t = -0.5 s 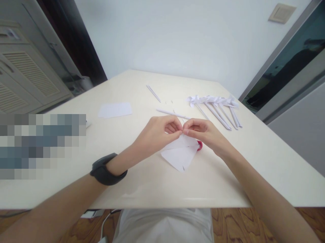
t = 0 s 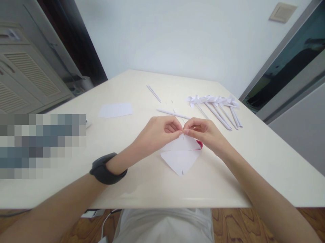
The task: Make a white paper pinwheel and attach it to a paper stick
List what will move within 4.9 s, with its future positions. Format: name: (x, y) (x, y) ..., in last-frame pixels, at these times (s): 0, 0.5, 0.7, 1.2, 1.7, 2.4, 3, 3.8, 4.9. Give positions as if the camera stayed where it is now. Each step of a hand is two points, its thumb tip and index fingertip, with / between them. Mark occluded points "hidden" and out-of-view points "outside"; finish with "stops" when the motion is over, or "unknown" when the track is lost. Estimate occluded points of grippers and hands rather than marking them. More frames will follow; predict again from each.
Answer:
white paper square with slits: (181, 153) (180, 151) (182, 151) (182, 151) (185, 150) (190, 148) (189, 148) (184, 147) (183, 148)
left hand: (182, 131)/(183, 134) (180, 131)/(182, 133) (181, 131)/(182, 133) (180, 131)/(182, 134) (187, 129)/(185, 131) (189, 133)/(190, 136) (191, 134)/(191, 136) (187, 131)/(187, 133) (188, 131)/(188, 132)
right hand: (185, 131)/(185, 133) (186, 129)/(186, 133) (186, 130)/(186, 133) (185, 130)/(188, 132) (190, 126)/(189, 131) (191, 131)/(191, 129) (193, 133)/(193, 132) (189, 132)/(187, 131) (190, 132)/(190, 132)

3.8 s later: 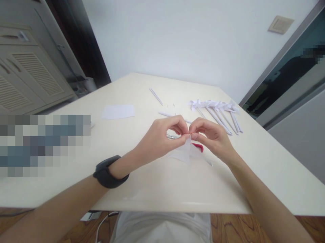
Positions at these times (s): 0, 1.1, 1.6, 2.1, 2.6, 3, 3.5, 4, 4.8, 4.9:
white paper square with slits: (186, 151) (185, 152) (186, 158) (180, 153) (179, 151) (178, 148) (178, 148) (174, 153) (174, 149) (174, 150)
red-handled scissors: (191, 142) (191, 142) (191, 142) (191, 142) (191, 142) (191, 142) (191, 142) (190, 136) (198, 125) (198, 125)
left hand: (189, 136)/(189, 137) (190, 135)/(190, 137) (190, 134)/(191, 135) (190, 132)/(191, 134) (187, 132)/(189, 133) (187, 131)/(190, 132) (186, 128)/(188, 131) (184, 127)/(189, 129) (182, 122)/(185, 124) (183, 123)/(186, 124)
right hand: (191, 137)/(190, 135) (192, 136)/(192, 137) (192, 134)/(193, 135) (192, 134)/(193, 135) (193, 131)/(192, 131) (191, 133)/(191, 134) (193, 134)/(191, 130) (192, 138)/(193, 138) (194, 133)/(200, 126) (193, 134)/(199, 126)

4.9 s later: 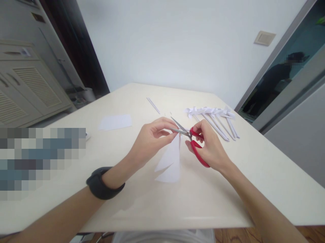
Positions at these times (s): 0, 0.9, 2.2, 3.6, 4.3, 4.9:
white paper square with slits: (171, 161) (171, 161) (170, 163) (164, 161) (161, 161) (225, 218)
left hand: (179, 134)/(182, 135) (176, 136)/(179, 135) (173, 137)/(178, 137) (174, 135)/(177, 136) (178, 135)/(180, 133) (182, 137)/(181, 137)

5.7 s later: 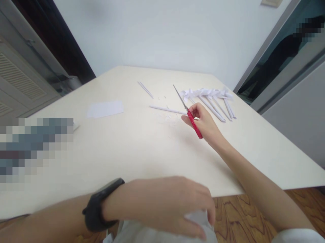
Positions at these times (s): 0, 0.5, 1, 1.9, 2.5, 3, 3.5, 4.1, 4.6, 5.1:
white paper square with slits: hidden hidden (185, 134) (166, 130) (165, 139) (166, 138) (167, 139) (167, 143) (162, 135) (166, 136)
red-handled scissors: (190, 115) (190, 114) (193, 109) (186, 115) (179, 121) (183, 119) (185, 118) (183, 119) (189, 114) (184, 118)
right hand: (183, 118)/(190, 115) (184, 119)/(190, 115) (187, 112)/(191, 117) (178, 120)/(185, 117) (174, 128)/(182, 121) (176, 128)/(181, 121) (176, 128)/(180, 122) (174, 130)/(177, 125) (182, 120)/(190, 112) (186, 123)/(188, 116)

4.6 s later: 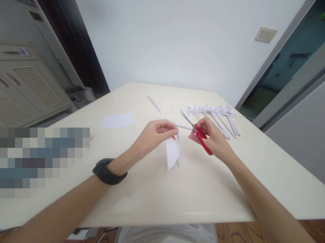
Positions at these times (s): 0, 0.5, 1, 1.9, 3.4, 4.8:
right hand: (191, 137)/(198, 130) (193, 140)/(196, 133) (196, 139)/(197, 133) (199, 137)/(203, 131) (187, 140)/(194, 135) (189, 141)/(194, 137)

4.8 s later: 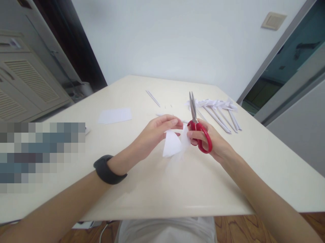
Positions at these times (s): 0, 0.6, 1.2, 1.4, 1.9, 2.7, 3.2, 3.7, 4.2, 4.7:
white paper square with slits: (176, 143) (183, 120) (180, 132) (183, 153) (177, 156) (184, 140) (184, 140) (183, 139) stops
red-handled scissors: (197, 126) (208, 120) (226, 108) (201, 122) (195, 131) (203, 121) stops
left hand: (179, 121)/(183, 125) (177, 119)/(186, 121) (179, 139)/(183, 124) (179, 150)/(188, 130) (179, 144)/(184, 126) (181, 127)/(181, 125) stops
right hand: (189, 135)/(194, 131) (200, 121)/(203, 123) (213, 110)/(219, 111) (195, 128)/(203, 123) (188, 141)/(193, 134) (193, 127)/(198, 126) stops

